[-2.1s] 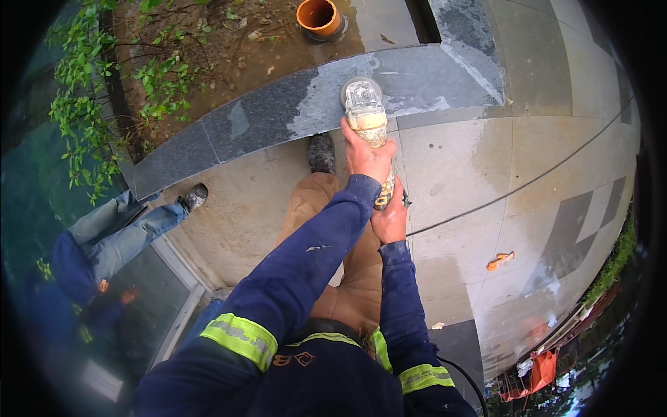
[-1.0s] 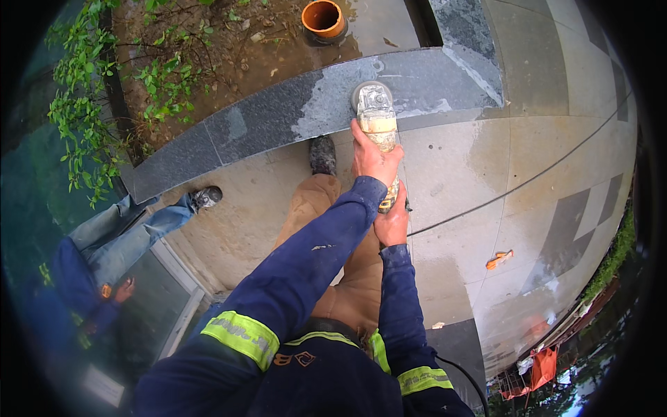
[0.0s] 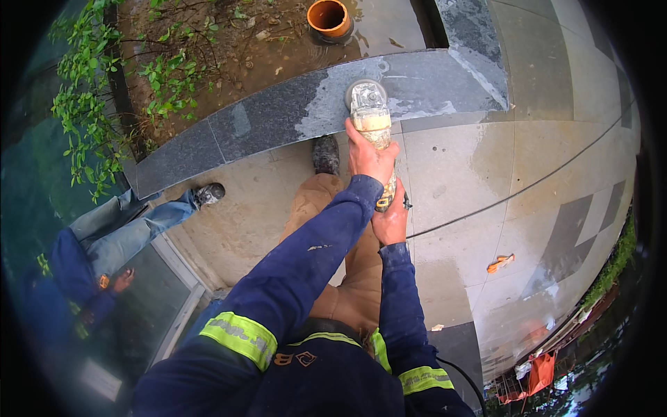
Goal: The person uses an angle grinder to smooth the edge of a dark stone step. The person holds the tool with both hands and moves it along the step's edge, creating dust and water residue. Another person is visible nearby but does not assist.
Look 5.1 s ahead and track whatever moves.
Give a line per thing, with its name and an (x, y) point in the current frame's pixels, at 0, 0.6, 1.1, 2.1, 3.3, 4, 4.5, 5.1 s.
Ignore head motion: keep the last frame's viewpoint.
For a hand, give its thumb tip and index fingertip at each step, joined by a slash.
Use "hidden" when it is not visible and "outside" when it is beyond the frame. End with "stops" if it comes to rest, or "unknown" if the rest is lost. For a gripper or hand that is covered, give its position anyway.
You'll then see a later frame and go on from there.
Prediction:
dusty yellow angle grinder: (374, 137) (384, 130) (386, 128) (379, 144) (398, 161) (463, 195) (463, 189) (412, 187)
left hand: (393, 145)/(344, 119) (400, 138)/(353, 113) (403, 136)/(355, 110) (396, 151)/(348, 130) (413, 169)/(367, 141) (393, 162)/(364, 133) (378, 140)/(357, 114) (415, 204)/(407, 181)
right hand: (368, 205)/(398, 177) (373, 199)/(404, 171) (375, 198)/(406, 170) (376, 214)/(404, 183) (390, 226)/(417, 198) (420, 259)/(447, 241) (422, 253)/(446, 234) (396, 257)/(421, 226)

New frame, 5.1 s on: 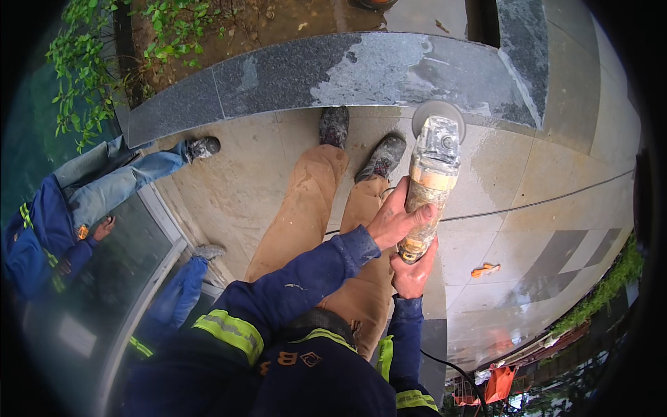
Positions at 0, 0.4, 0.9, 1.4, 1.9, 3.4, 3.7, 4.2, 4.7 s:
dusty yellow angle grinder: (429, 186) (403, 181) (441, 210) (486, 224) (505, 222) (395, 127) (392, 124) (397, 127) (400, 124)
left hand: (435, 209)/(427, 178) (424, 199)/(402, 177) (400, 275)/(416, 221) (429, 307)/(444, 231) (439, 308)/(462, 232) (415, 135)/(409, 121) (414, 133)/(406, 117) (415, 136)/(408, 119) (420, 131)/(413, 117)
right hand: (396, 255)/(428, 228) (377, 245)/(412, 223) (402, 281)/(432, 252) (459, 289)/(447, 264) (468, 299)/(466, 265) (379, 204)/(413, 179) (377, 202)/(410, 176) (379, 204)/(412, 178) (384, 200)/(417, 173)

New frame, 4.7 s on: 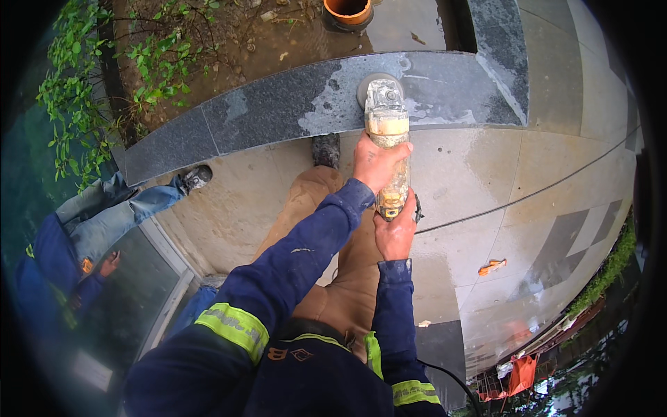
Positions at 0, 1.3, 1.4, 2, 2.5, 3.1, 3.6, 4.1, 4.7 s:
left hand: (407, 146)/(399, 132) (402, 142)/(396, 129) (404, 143)/(398, 132) (404, 138)/(398, 126) (404, 139)/(398, 128) (402, 135)/(395, 123) (405, 139)/(396, 126) (404, 132)/(398, 122) (400, 138)/(392, 127)

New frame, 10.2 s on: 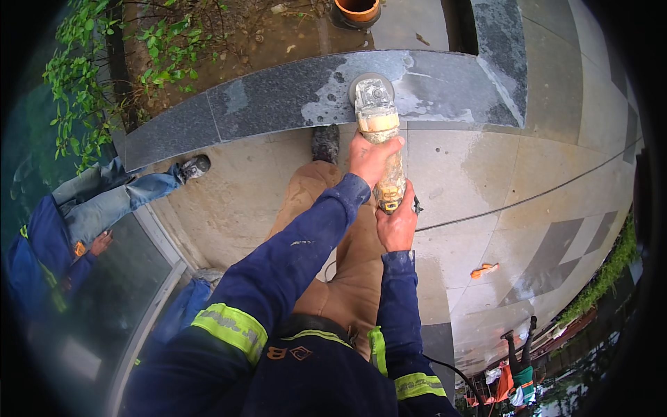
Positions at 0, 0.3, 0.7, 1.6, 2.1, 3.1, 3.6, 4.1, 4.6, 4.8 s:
dusty yellow angle grinder: (380, 137) (380, 136) (379, 139) (381, 140) (386, 140) (388, 152) (386, 167) (382, 170) (377, 170) (377, 166)
left hand: (398, 139)/(393, 127) (400, 139)/(395, 129) (399, 141)/(389, 129) (401, 146)/(392, 132) (405, 145)/(394, 132) (406, 155)/(393, 141) (404, 171)/(394, 157) (401, 175)/(391, 160) stops
right hand: (382, 209)/(408, 178) (383, 208)/(409, 177) (381, 209)/(408, 179) (380, 213)/(406, 183) (382, 211)/(409, 181) (383, 220)/(409, 192) (384, 231)/(409, 202) (380, 233)/(406, 205) stops

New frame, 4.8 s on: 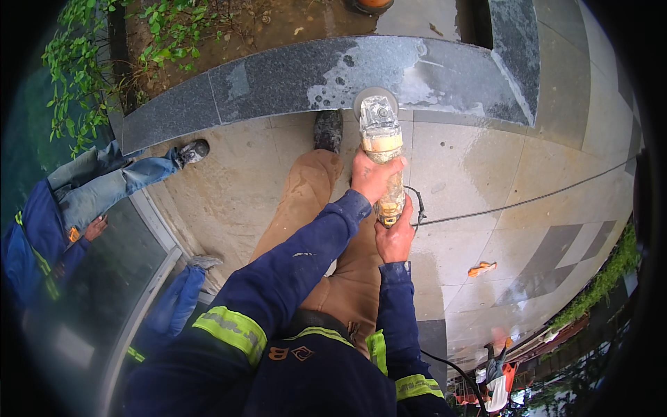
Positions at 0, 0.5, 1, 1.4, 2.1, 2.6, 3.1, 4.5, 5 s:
left hand: (403, 163)/(396, 150) (400, 165)/(392, 151) (401, 167)/(393, 154) (398, 166)/(391, 152) (401, 158)/(394, 144) (399, 159)/(391, 145) (313, 241)/(292, 215) (317, 218)/(305, 208) (317, 219)/(304, 209)

